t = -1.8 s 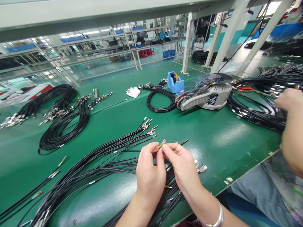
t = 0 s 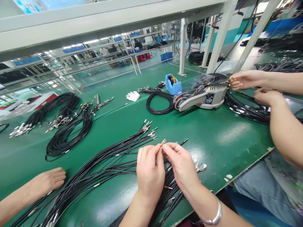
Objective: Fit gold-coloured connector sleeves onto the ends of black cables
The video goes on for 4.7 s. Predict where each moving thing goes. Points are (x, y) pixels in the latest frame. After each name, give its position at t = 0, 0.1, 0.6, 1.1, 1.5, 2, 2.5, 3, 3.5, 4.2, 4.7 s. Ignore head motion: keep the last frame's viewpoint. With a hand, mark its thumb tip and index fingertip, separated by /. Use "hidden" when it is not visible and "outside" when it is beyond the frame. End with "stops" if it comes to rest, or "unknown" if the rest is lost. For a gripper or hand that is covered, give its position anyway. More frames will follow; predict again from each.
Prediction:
black cable with metal connector: (164, 142) (164, 142) (164, 142) (164, 142) (164, 142) (164, 141) (163, 141) (162, 141) (161, 141) (159, 142) (159, 154)
gold tape sleeve: (162, 144) (162, 145) (162, 145) (162, 145) (162, 145) (162, 144) (162, 144) (161, 144) (159, 143) (157, 145) (158, 156)
left hand: (160, 151)/(162, 147) (160, 152)/(162, 148) (160, 152)/(163, 148) (161, 152)/(163, 147) (160, 152)/(162, 148) (159, 151)/(162, 147) (160, 151)/(159, 148) (159, 149)/(160, 149) (158, 148)/(158, 150) (157, 148)/(158, 155) (158, 158)/(157, 167)
right hand: (165, 146)/(164, 148) (165, 146)/(164, 148) (164, 146)/(164, 149) (164, 146)/(163, 148) (163, 145)/(163, 148) (164, 144)/(162, 145) (164, 145)/(164, 147) (163, 146)/(163, 148) (161, 144)/(160, 147) (160, 146)/(159, 147) (157, 157)/(159, 156)

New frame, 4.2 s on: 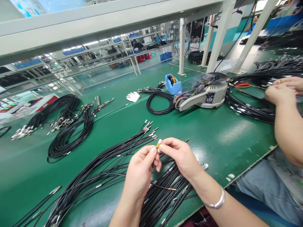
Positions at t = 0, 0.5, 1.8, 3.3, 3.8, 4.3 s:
black cable with metal connector: (160, 142) (161, 154) (170, 149) (176, 150) stops
gold tape sleeve: (158, 145) (160, 156) (170, 151) (180, 148) stops
left hand: (158, 148)/(159, 156) (159, 158)/(159, 167) (168, 154)/(170, 149) (157, 145)/(157, 142) unknown
right hand: (161, 147)/(160, 147) (159, 158)/(160, 156) (174, 150)/(175, 153) (185, 143)/(186, 149) (189, 147)/(189, 152) (194, 149)/(193, 155)

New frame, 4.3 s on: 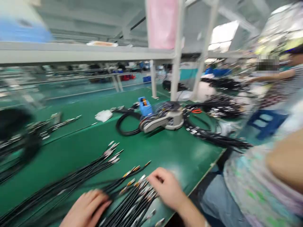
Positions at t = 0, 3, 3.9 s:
right hand: (150, 177)/(150, 184) (175, 109)/(175, 111) (103, 184)/(107, 185)

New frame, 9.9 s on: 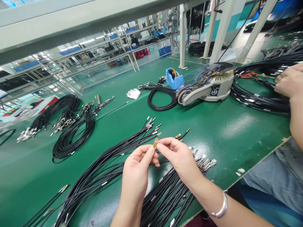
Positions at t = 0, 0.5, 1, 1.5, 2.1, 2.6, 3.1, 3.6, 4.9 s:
black cable with metal connector: (156, 142) (156, 142) (155, 142) (154, 142) (154, 146) (155, 154) (170, 147) (175, 152) (178, 147)
gold tape sleeve: (155, 144) (155, 145) (154, 145) (153, 144) (153, 149) (155, 155) (170, 148) (175, 152) (181, 146)
left hand: (155, 149)/(156, 151) (154, 148)/(155, 150) (154, 149)/(155, 151) (153, 148)/(154, 152) (152, 151)/(152, 160) (153, 160)/(155, 166) (166, 154)/(169, 153) (171, 155)/(175, 158) (137, 147)/(137, 147)
right hand: (157, 145)/(158, 145) (157, 147)/(157, 151) (156, 147)/(156, 152) (156, 145)/(156, 150) (154, 150)/(155, 152) (156, 156)/(153, 155) (175, 144)/(174, 149) (176, 151)/(175, 154) (196, 160)/(191, 161)

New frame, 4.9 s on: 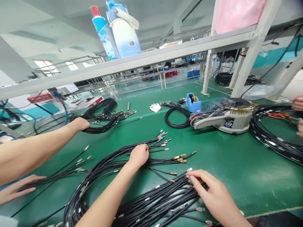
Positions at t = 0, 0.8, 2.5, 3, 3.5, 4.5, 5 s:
black cable with metal connector: (163, 144) (157, 129) hidden hidden (163, 148) (164, 157) (163, 157)
gold tape sleeve: hidden hidden hidden (228, 106) (237, 110) (164, 160) (166, 161)
left hand: (147, 150)/(147, 151) (139, 145)/(140, 145) unknown
right hand: (192, 177)/(188, 178) (174, 166)/(172, 168) (238, 100)/(231, 108) (233, 106)/(231, 108) (237, 112)/(234, 113) (164, 161)/(164, 165) (165, 163)/(166, 165)

